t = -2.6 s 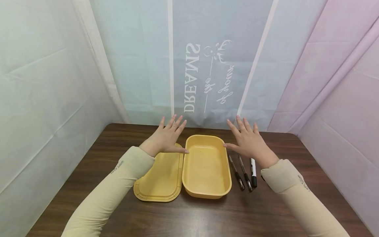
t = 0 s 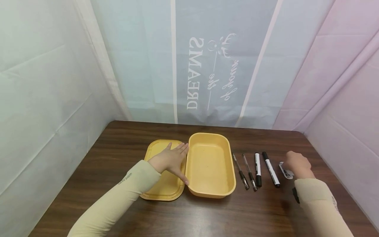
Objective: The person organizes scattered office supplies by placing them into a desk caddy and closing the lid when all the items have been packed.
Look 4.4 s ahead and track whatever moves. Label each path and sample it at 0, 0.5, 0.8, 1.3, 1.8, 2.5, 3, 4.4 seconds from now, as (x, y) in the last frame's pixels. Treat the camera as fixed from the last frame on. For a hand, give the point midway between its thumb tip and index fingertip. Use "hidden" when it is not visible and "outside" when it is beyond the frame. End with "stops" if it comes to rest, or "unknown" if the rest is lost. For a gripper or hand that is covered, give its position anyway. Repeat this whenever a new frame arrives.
small white stapler: (286, 170) (286, 170) (286, 170) (286, 170) (286, 170) (287, 168) (287, 168) (285, 152)

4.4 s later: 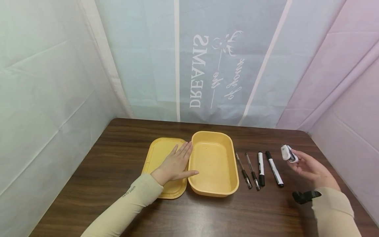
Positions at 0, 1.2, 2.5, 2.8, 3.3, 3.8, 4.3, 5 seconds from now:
small white stapler: (289, 154) (262, 150) (232, 154) (224, 154) (212, 157) (203, 159) (200, 162) (200, 162)
right hand: (298, 153) (266, 151) (235, 152) (226, 152) (215, 155) (206, 157) (201, 160) (200, 160)

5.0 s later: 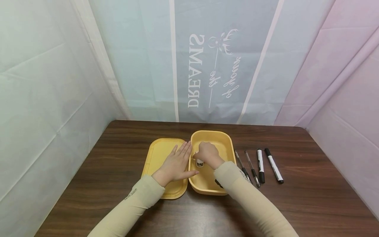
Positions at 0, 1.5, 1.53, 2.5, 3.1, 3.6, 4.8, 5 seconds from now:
right hand: (199, 159) (227, 138) (230, 138) (266, 140) (279, 149) (281, 151) (279, 166) (277, 167)

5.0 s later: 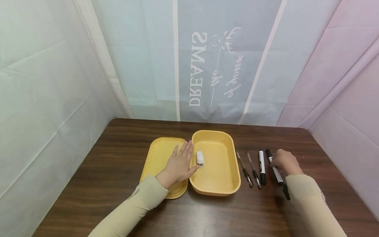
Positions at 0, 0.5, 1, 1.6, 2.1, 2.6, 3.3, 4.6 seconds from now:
white marker with black cap: (275, 167) (275, 167) (275, 167) (276, 167) (277, 167) (279, 167) (282, 166) (284, 166)
right hand: (280, 167) (280, 167) (280, 166) (281, 167) (283, 165) (283, 166) (285, 164) (289, 164)

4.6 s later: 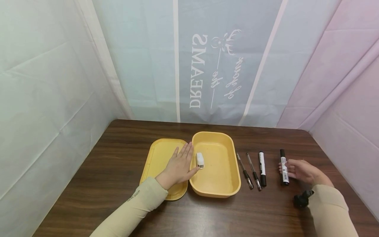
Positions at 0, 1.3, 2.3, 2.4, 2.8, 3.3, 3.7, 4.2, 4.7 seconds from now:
white marker with black cap: (284, 167) (280, 164) (267, 158) (264, 158) (256, 157) (251, 158) (243, 157) (237, 156) (227, 157)
right hand: (289, 165) (286, 162) (269, 158) (266, 158) (258, 157) (256, 157) (248, 157) (240, 156) (228, 157)

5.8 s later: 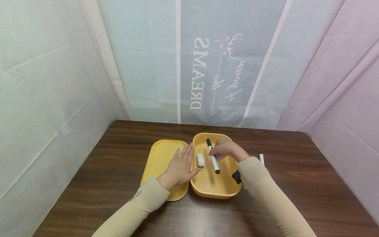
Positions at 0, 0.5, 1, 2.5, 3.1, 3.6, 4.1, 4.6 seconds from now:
white marker with black cap: (213, 157) (210, 160) (210, 165) stops
right hand: (214, 157) (213, 160) (212, 164) (211, 167) (211, 163) (211, 159) (210, 154) (218, 147)

